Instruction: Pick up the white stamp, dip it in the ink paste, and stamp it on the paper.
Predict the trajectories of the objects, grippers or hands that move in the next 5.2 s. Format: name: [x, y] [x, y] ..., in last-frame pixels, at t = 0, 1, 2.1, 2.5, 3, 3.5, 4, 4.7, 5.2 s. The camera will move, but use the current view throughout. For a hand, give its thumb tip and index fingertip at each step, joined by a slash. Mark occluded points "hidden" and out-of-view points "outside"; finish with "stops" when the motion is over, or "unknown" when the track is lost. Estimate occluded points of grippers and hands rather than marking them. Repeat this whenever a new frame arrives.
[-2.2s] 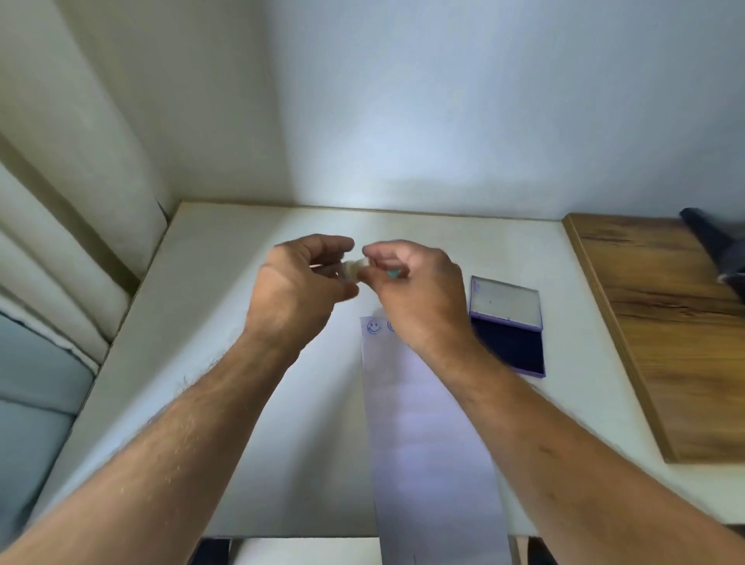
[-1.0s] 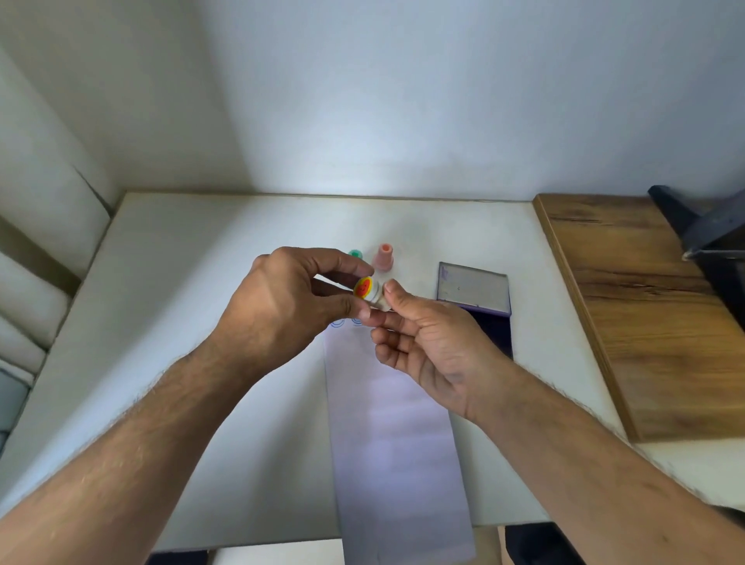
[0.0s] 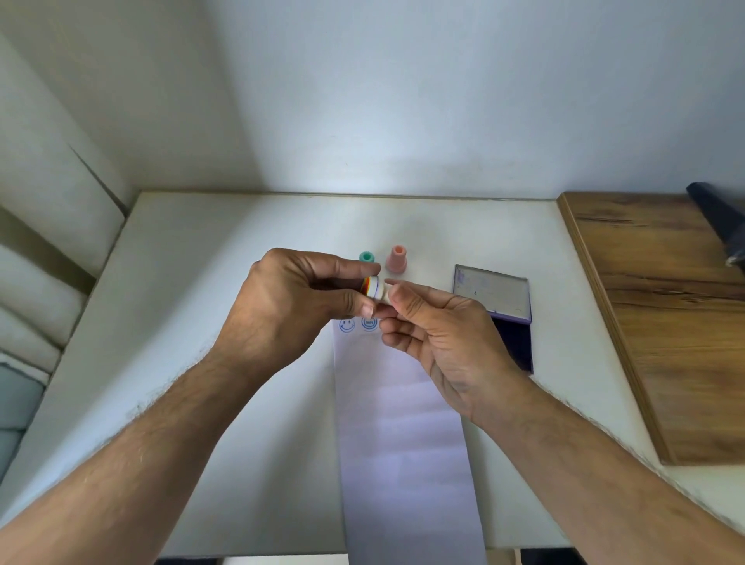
white stamp: [384, 290] [395, 284] [398, 289] [432, 316] [518, 341] [507, 345] [501, 344] [503, 343] [446, 300]
round white stamp cap: [371, 287] [308, 289] hidden hidden [307, 292] stops
left hand: [373, 307]/[377, 267] [323, 292]/[313, 271] [319, 299]/[355, 255] [356, 307]/[395, 259] [410, 327]/[448, 286] [408, 322]/[431, 291] [400, 315]/[416, 297] [330, 316]/[371, 270] [373, 337]/[354, 285]
right hand: [390, 290]/[378, 286] [402, 292]/[398, 275] [398, 308]/[384, 270] [438, 339]/[433, 303] [514, 326]/[522, 335] [503, 327]/[502, 333] [521, 337]/[507, 332] [507, 335]/[498, 328] [456, 289]/[457, 281]

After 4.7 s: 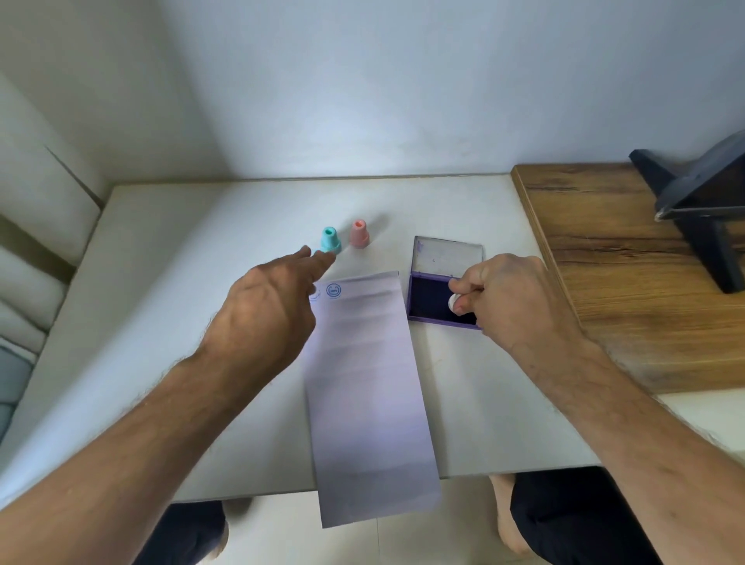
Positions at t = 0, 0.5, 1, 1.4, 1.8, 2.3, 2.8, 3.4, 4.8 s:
white stamp: [456, 303] [396, 262] [356, 285] [354, 290] [356, 294] [353, 292] [352, 290] [357, 261] [330, 254]
round white stamp cap: [276, 269] [276, 269] [276, 269] [276, 269] [276, 269] [276, 269] [276, 269] hidden [299, 237]
left hand: [291, 283]/[328, 241] [332, 300]/[314, 256] [313, 336]/[314, 309] [319, 334]/[334, 306] [321, 322]/[335, 306] [320, 330]/[333, 312] [320, 330]/[334, 309] [295, 284]/[309, 265] [299, 247]/[291, 238]
right hand: [460, 296]/[452, 290] [404, 251]/[405, 245] [353, 276]/[361, 260] [349, 278]/[358, 262] [352, 286]/[362, 288] [351, 285]/[358, 283] [349, 287]/[352, 277] [356, 255]/[359, 242] [340, 264]/[337, 246]

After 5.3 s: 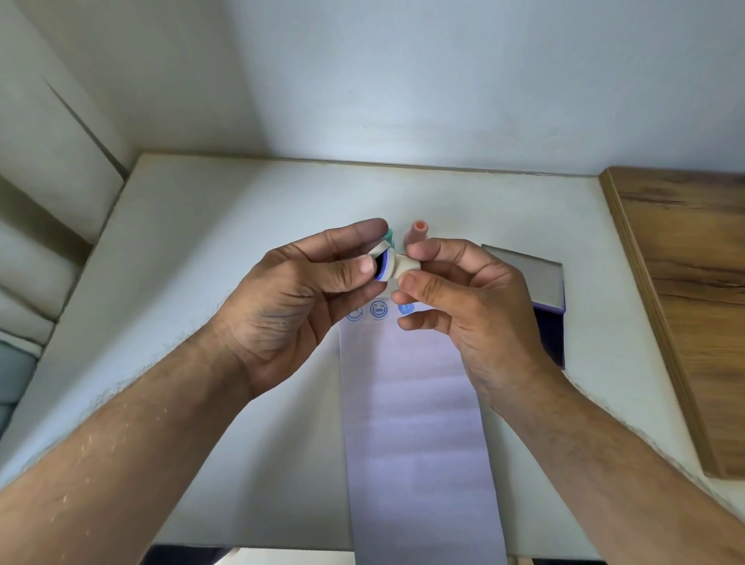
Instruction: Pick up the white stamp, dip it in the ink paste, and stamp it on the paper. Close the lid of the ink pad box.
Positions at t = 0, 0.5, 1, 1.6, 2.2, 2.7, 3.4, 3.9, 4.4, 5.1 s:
white stamp: [397, 266] [398, 266] [394, 271] [370, 253] [336, 255] [342, 257] [351, 260] stops
round white stamp cap: [378, 249] [376, 263] [373, 266] [351, 257] hidden hidden hidden hidden hidden hidden
ink pad box lid: [530, 276] [530, 276] [530, 276] [530, 276] [530, 276] [530, 276] [561, 297] [568, 287] [592, 293] [568, 343]
left hand: [371, 272]/[385, 235] [377, 286]/[385, 257] [376, 284]/[384, 262] [377, 254]/[384, 239] [344, 252]/[339, 249] [364, 225]/[351, 209] [531, 258]/[529, 222] [502, 268]/[510, 236] [507, 263]/[526, 256] [506, 359]/[515, 298]
right hand: [403, 278]/[406, 253] [402, 279]/[410, 256] [399, 281]/[405, 255] [408, 266]/[418, 238] [435, 251]/[431, 247] [486, 285]/[482, 269] [513, 370]/[563, 280] [518, 357]/[572, 281] [526, 359]/[603, 245] [526, 356]/[537, 302]

